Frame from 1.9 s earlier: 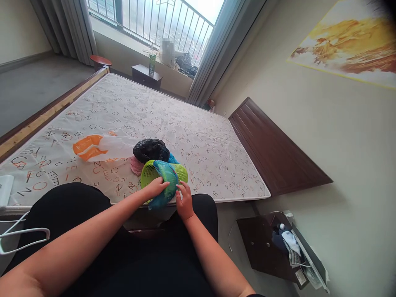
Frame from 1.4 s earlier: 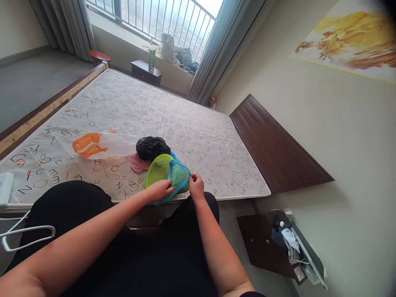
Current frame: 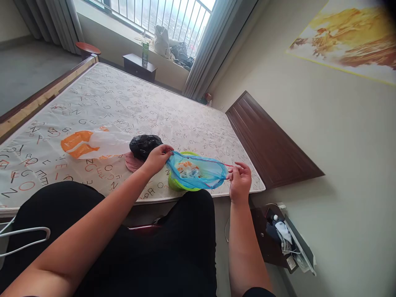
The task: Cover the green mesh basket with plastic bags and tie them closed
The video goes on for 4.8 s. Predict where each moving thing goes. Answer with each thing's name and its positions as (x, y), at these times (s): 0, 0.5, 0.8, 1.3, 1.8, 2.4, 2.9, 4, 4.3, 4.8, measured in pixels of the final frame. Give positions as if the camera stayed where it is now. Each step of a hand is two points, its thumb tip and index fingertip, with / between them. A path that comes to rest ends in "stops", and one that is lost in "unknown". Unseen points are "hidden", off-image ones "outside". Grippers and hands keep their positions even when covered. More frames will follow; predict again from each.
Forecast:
blue drawstring trash bag: (195, 172) (188, 177) (185, 177) (199, 173) (196, 174) (191, 173) (190, 173) (182, 174) (188, 174) (190, 173)
left hand: (173, 154)/(174, 152) (178, 161)/(177, 159) (172, 156)/(172, 155) (201, 181)/(203, 161) (199, 182)/(202, 180) (173, 154)/(172, 155) (177, 153)/(173, 155) (200, 188)/(201, 192) (199, 181)/(200, 188) (194, 170)/(194, 173)
right hand: (232, 167)/(232, 164) (176, 193)/(175, 188) (177, 192)/(175, 193) (212, 161)/(211, 156) (237, 159)/(239, 155) (243, 166)/(248, 164) (230, 169)/(253, 152) (188, 183)/(182, 172) (201, 174)/(199, 162) (189, 187)/(187, 188)

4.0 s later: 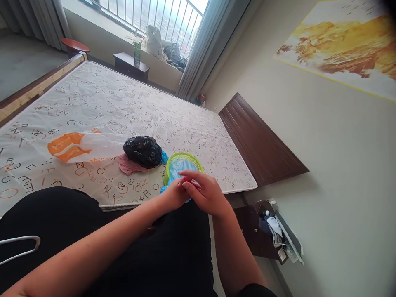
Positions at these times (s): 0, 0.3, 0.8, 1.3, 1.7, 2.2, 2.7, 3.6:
blue drawstring trash bag: (179, 175) (184, 175) (186, 174) (184, 177) (185, 180) (186, 175) (182, 175) (175, 122)
left hand: (197, 187)/(198, 191) (196, 181)/(197, 187) (191, 170)/(190, 173) (191, 180)/(188, 184) (188, 181)/(194, 181) (182, 181)/(185, 183) (182, 178)/(183, 180) (152, 190)/(154, 186)
right hand: (185, 183)/(180, 173) (198, 174)/(196, 162) (186, 187)/(184, 188) (198, 177)/(192, 171) (192, 166)/(184, 169) (222, 162)/(221, 159) (185, 191)/(187, 173) (190, 96)/(191, 92)

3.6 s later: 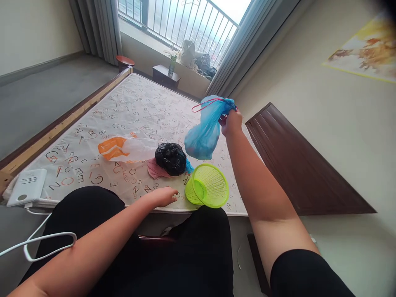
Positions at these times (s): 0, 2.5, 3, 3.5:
blue drawstring trash bag: (205, 132) (171, 144) stops
black plastic bag bundle: (170, 158) (170, 170) (166, 182) (173, 188)
left hand: (176, 200)/(178, 195) (167, 165)/(168, 159) (168, 169)/(168, 171) (181, 183)/(179, 179)
right hand: (228, 108)/(228, 104) (180, 172)/(170, 173) (176, 188)/(183, 177) (174, 199)/(169, 194)

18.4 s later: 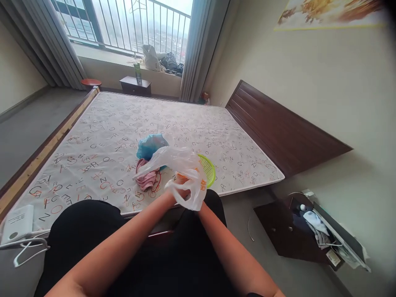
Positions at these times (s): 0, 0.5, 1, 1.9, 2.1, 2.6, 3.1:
black plastic bag bundle: hidden hidden hidden (176, 185) (172, 182) (180, 185) (166, 175)
white and orange plastic bag: hidden (206, 173) (198, 164) (190, 182) (191, 174) (192, 176) (196, 172)

